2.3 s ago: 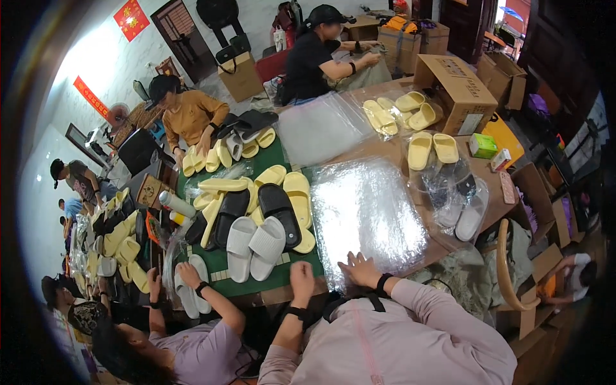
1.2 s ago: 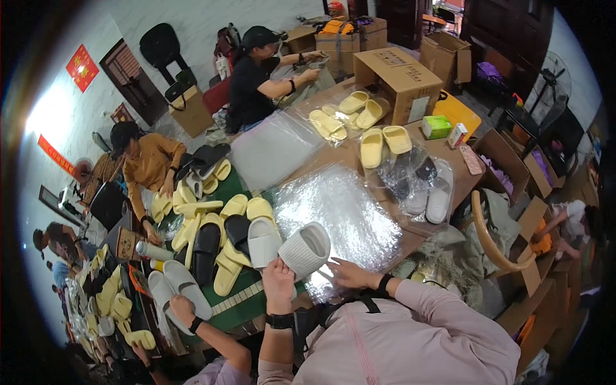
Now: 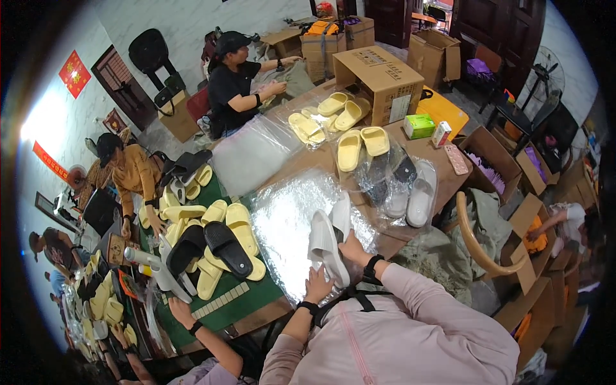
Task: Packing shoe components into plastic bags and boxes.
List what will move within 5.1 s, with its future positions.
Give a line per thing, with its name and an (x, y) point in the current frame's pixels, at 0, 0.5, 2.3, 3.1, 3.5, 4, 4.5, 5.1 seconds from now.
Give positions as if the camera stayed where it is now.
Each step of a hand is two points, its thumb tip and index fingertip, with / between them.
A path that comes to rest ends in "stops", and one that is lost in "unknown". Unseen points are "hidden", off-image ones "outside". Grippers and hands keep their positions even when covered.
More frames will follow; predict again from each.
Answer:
light grey slipper: (326, 248) (319, 245) (359, 289) (343, 268) (326, 262) (322, 247) (355, 261) (366, 268)
light grey slipper: (342, 221) (338, 226) (352, 271) (368, 247) (354, 242) (356, 237) (365, 239) (377, 252)
left hand: (335, 280)/(321, 264) (328, 272)/(309, 258) (316, 277)/(314, 271) (309, 264)/(310, 250) (315, 264)/(318, 248) (310, 276)/(313, 262) (262, 264)/(263, 268) (291, 272)/(291, 269)
right hand: (340, 244)/(349, 230) (353, 233)/(354, 220) (362, 281)/(355, 282) (352, 261)/(351, 256) (340, 263)/(341, 257) (336, 254)/(339, 247) (374, 248)/(368, 249) (383, 261)/(378, 264)

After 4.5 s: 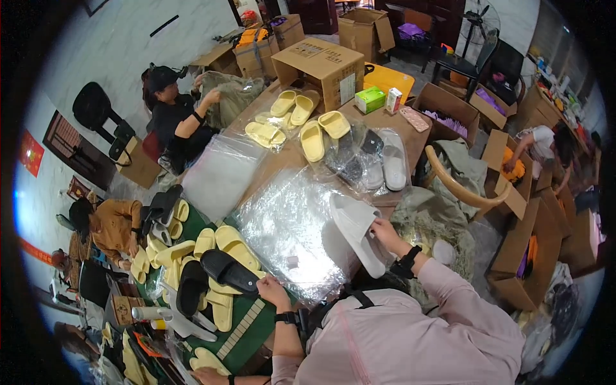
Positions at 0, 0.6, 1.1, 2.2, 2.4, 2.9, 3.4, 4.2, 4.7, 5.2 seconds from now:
light grey slipper: (357, 238) (368, 243) (379, 246) (362, 240) (355, 241) (351, 243) (352, 243) (350, 243) stops
light grey slipper: (358, 216) (372, 225) (386, 227) (376, 230) hidden hidden hidden hidden hidden hidden
clear plastic bag: (294, 234) (294, 234) (309, 222) (328, 210) (322, 208) (329, 207) (319, 204) (329, 208) stops
left hand: (269, 274)/(271, 278) (299, 272)/(298, 270) (323, 265)/(322, 264) (292, 257)/(294, 252) (291, 265)/(292, 258) (297, 273)/(298, 265) (303, 279)/(301, 266) (319, 264)/(308, 253) (310, 262)/(302, 256) (309, 261)/(305, 262)
right hand: (369, 222)/(364, 225) (381, 231)/(377, 236) (390, 235)/(385, 239) (372, 233)/(371, 236) (366, 234)/(365, 237) (360, 236)/(360, 240) (361, 236)/(360, 241) (361, 235)/(359, 238) (360, 233)/(359, 238) (357, 230)/(355, 233)

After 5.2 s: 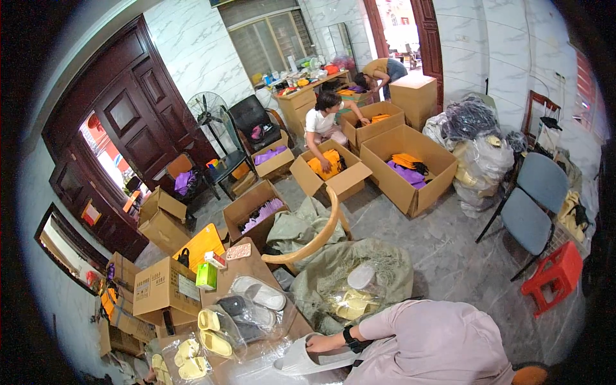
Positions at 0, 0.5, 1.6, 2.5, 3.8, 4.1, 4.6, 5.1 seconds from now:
light grey slipper: (310, 360) (312, 358) (325, 371) (306, 384) outside outside (208, 325) (211, 371)
light grey slipper: hidden hidden hidden (297, 357) (294, 373) (256, 383) (208, 304) (205, 353)
clear plastic bag: (271, 366) (272, 363) (280, 364) (271, 384) (292, 383) outside (215, 316) (210, 363)
left hand: outside outside outside outside/(306, 382) outside outside (335, 371)/(323, 376) (349, 380)/(336, 382)
right hand: (305, 350)/(308, 352) (306, 349)/(308, 350) (320, 374)/(321, 375) (310, 380)/(307, 376) (289, 364)/(279, 362) (218, 365)/(223, 372) (211, 293)/(207, 290) (303, 375)/(296, 382)

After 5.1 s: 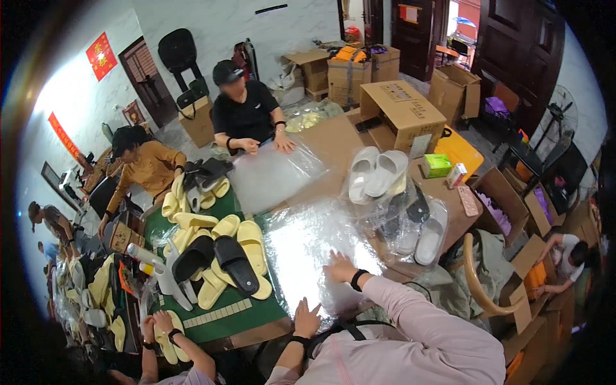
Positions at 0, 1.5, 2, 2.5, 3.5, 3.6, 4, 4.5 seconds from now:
black slipper: (236, 265) (236, 265) (236, 265) (240, 262) (295, 247) (307, 250) (317, 265) (332, 268)
black slipper: (193, 259) (193, 259) (193, 259) (193, 259) (269, 255) (281, 272) (287, 280) (291, 279)
left hand: (321, 316)/(320, 304) (303, 301)/(305, 311) (270, 290)/(267, 290) (259, 278)/(243, 276) (308, 278)/(292, 263) (320, 273)/(313, 263) (320, 282)/(316, 273) (315, 297)/(302, 284)
right hand: (333, 274)/(324, 266) (319, 318)/(315, 295) (337, 318)/(328, 299) (330, 323)/(327, 303) (330, 316)/(326, 304) (329, 316)/(324, 305) (340, 286)/(336, 286) (341, 275)/(342, 274)

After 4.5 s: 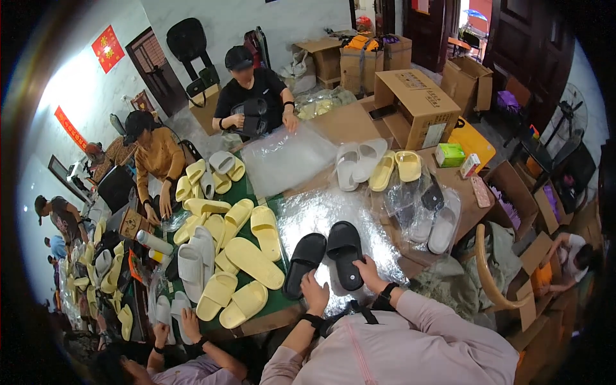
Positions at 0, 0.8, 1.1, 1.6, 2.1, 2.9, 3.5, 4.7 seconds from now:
black slipper: (346, 254) (357, 249) (355, 247) (353, 248) (353, 248) (347, 248) (366, 250) (385, 277)
black slipper: (304, 265) (330, 257) (332, 259) (327, 261) (327, 261) (320, 263) (340, 272) (381, 296)
clear plastic bag: (337, 241) (337, 241) (337, 241) (337, 241) (337, 241) (337, 241) (337, 241) (316, 246)
left hand: (327, 284)/(315, 270) (342, 275)/(332, 270) (338, 301)/(333, 291) (334, 312)/(335, 297) (338, 313)/(338, 300) (330, 319)/(335, 307) (335, 313)/(341, 306) (331, 289)/(328, 287)
right hand: (354, 262)/(355, 260) (368, 256)/(374, 245) (350, 268)/(348, 261) (337, 265)/(342, 263) (321, 265)/(327, 261) (327, 260)/(325, 259) (341, 275)/(345, 271) (400, 286)/(393, 286)

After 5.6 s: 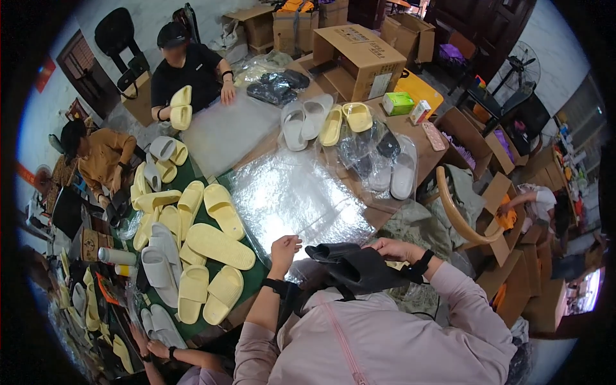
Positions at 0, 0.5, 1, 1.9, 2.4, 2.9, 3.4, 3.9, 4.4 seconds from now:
black slipper: (346, 255) (341, 240) (355, 216) (364, 219) (357, 214) (355, 219) (344, 216) (363, 220) (323, 229)
black slipper: (361, 272) (352, 259) (349, 246) (355, 253) (331, 242) (336, 245) (320, 244) (351, 247) (340, 260)
left hand: (295, 237)/(298, 237) (296, 234)/(296, 230) (320, 241)/(321, 233) (322, 244)/(322, 236) (337, 244)/(338, 233) (323, 246)/(323, 237) (331, 248)/(334, 236) (281, 235)/(279, 229) (268, 228)/(267, 220)
right hand: (372, 259)/(363, 260) (361, 248)/(352, 248) (359, 238)/(354, 233) (373, 244)/(374, 242) (357, 245)/(354, 238) (353, 237)/(354, 236) (340, 246)/(339, 238) (364, 237)/(364, 236) (354, 247)/(345, 244)

